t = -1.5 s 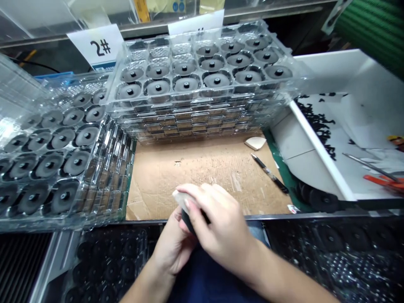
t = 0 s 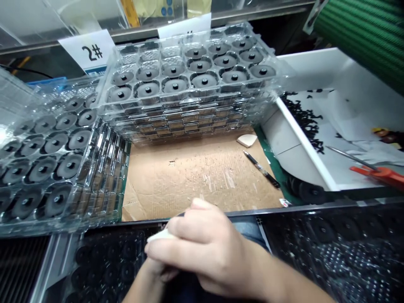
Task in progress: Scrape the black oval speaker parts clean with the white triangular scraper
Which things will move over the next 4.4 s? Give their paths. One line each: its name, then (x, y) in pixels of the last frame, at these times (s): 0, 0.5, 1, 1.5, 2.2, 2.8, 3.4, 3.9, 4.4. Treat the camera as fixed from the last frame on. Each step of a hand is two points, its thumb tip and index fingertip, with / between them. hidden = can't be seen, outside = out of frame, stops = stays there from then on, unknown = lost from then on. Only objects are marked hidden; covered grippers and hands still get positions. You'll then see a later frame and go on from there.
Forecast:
black oval speaker part: (183, 224) (182, 220) (182, 211) (177, 217) (184, 219) (175, 206) (169, 210) (144, 222) (154, 221)
white triangular scraper: (161, 237) (200, 190) (207, 198) (172, 230) (195, 214) (204, 207) (197, 209) (189, 192) (190, 191)
left hand: (177, 221)/(193, 218) (166, 226)/(184, 201) (175, 220)/(179, 192) (171, 229)/(180, 194) (177, 226)/(183, 196) (160, 211)/(173, 191) (161, 225)/(165, 191) (122, 225)/(147, 199) (167, 236)/(117, 204)
right hand: (189, 229)/(166, 234) (203, 195)/(189, 193) (208, 201)/(198, 188) (185, 229)/(167, 224) unknown

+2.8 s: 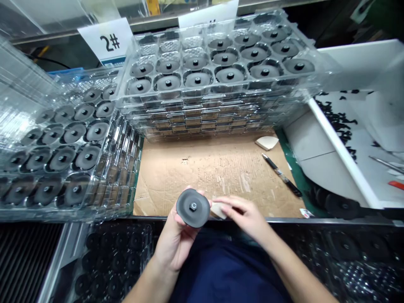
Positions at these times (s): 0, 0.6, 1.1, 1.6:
black oval speaker part: (193, 208) (188, 213) (164, 224) (171, 222)
white triangular scraper: (218, 210) (215, 214) (202, 192) (203, 191)
left hand: (179, 213)/(189, 191) (181, 229)/(182, 191) (141, 225)/(166, 200) (182, 237)/(136, 203)
right hand: (223, 203)/(214, 201) (222, 215)/(207, 209) (205, 197)/(197, 190) (206, 223)/(194, 204)

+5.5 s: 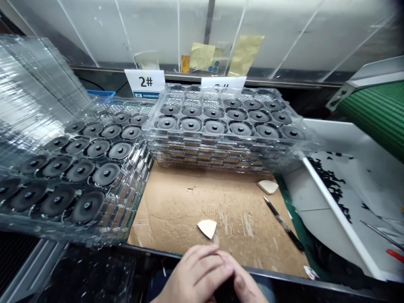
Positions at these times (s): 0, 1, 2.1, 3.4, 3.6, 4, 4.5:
black oval speaker part: (225, 289) (166, 252) hidden hidden (194, 255) (207, 271) hidden
white triangular scraper: (208, 228) (158, 229) hidden (187, 234) (204, 275) (230, 282) hidden
left hand: outside/(228, 267) (165, 249)/(172, 232) unknown
right hand: (233, 281)/(212, 250) (168, 246)/(156, 236) (215, 265)/(194, 266) (200, 255)/(185, 240) (200, 270)/(185, 264) (234, 284)/(216, 276) (227, 290)/(208, 291)

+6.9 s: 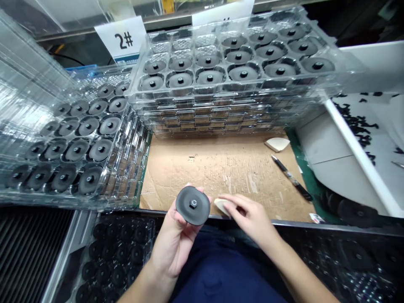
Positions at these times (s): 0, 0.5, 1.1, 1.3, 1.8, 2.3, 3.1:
black oval speaker part: (193, 205) (200, 225) (201, 226) (199, 229) (204, 235) (205, 227) (207, 216)
white triangular scraper: (222, 205) (194, 202) (218, 190) (220, 215) (207, 223) (180, 240) (199, 217)
left hand: (181, 211)/(189, 189) (202, 215)/(201, 195) (190, 234)/(201, 200) (191, 235)/(200, 202) (204, 237)/(210, 209) (197, 228)/(208, 209) (202, 221)/(202, 197)
right hand: (225, 203)/(217, 199) (209, 218)/(192, 209) (226, 196)/(209, 193) (223, 211)/(214, 206) (225, 227)/(198, 230) (209, 229)/(188, 233) (220, 227)/(203, 213)

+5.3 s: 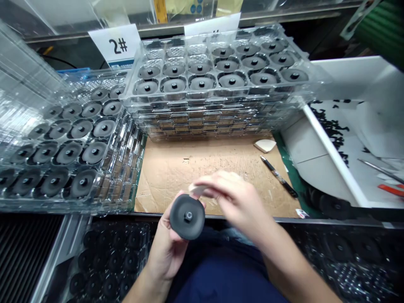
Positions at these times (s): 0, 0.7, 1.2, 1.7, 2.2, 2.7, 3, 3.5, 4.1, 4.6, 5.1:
black oval speaker part: (187, 217) (186, 210) (204, 217) (203, 221) (203, 226) (193, 219) (196, 216) (190, 212) (188, 207) (194, 201) (192, 211)
white triangular scraper: (199, 190) (184, 228) (221, 214) (218, 204) (216, 198) (218, 200) (230, 200) (203, 194) (183, 224) (181, 210) (212, 221)
left hand: (180, 229)/(183, 200) (186, 216)/(187, 193) (206, 229)/(201, 195) unknown
right hand: (206, 195)/(191, 195) (192, 230)/(174, 222) (229, 216)/(211, 210) (221, 218)/(199, 218) (222, 200)/(213, 195) (222, 198)/(214, 193) (232, 206)/(221, 195) (215, 198)/(199, 195) (200, 224)/(184, 216) (205, 222)/(189, 209) (213, 211)/(201, 212)

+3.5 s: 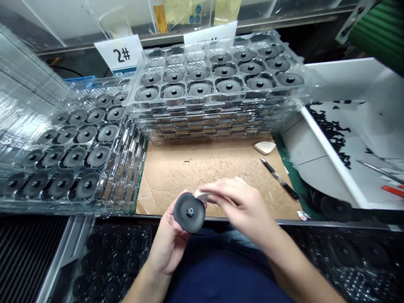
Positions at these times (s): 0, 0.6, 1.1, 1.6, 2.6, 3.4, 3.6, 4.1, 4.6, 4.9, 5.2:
black oval speaker part: (189, 212) (188, 208) (194, 201) (192, 211) (197, 216) (211, 226) (214, 221) (211, 200) (81, 99) (72, 82) (73, 92)
white triangular scraper: (202, 195) (182, 223) (180, 210) (211, 221) (201, 186) (201, 186) (201, 186) (201, 186) (201, 186) hidden hidden
left hand: (184, 217)/(186, 192) (181, 213)/(185, 191) (192, 213)/(193, 192) (193, 216)/(190, 193) (206, 237)/(166, 189) (218, 259)/(189, 187) (221, 251)/(195, 186) (201, 198)/(202, 209) (68, 97)/(77, 113) (66, 74)/(68, 85) (87, 90)/(81, 88)
right hand: (213, 198)/(198, 196) (197, 223)/(183, 215) (203, 220)/(187, 209) (211, 211)/(199, 212) (220, 211)/(213, 201) (223, 228)/(221, 227) (246, 196)/(239, 192) unknown

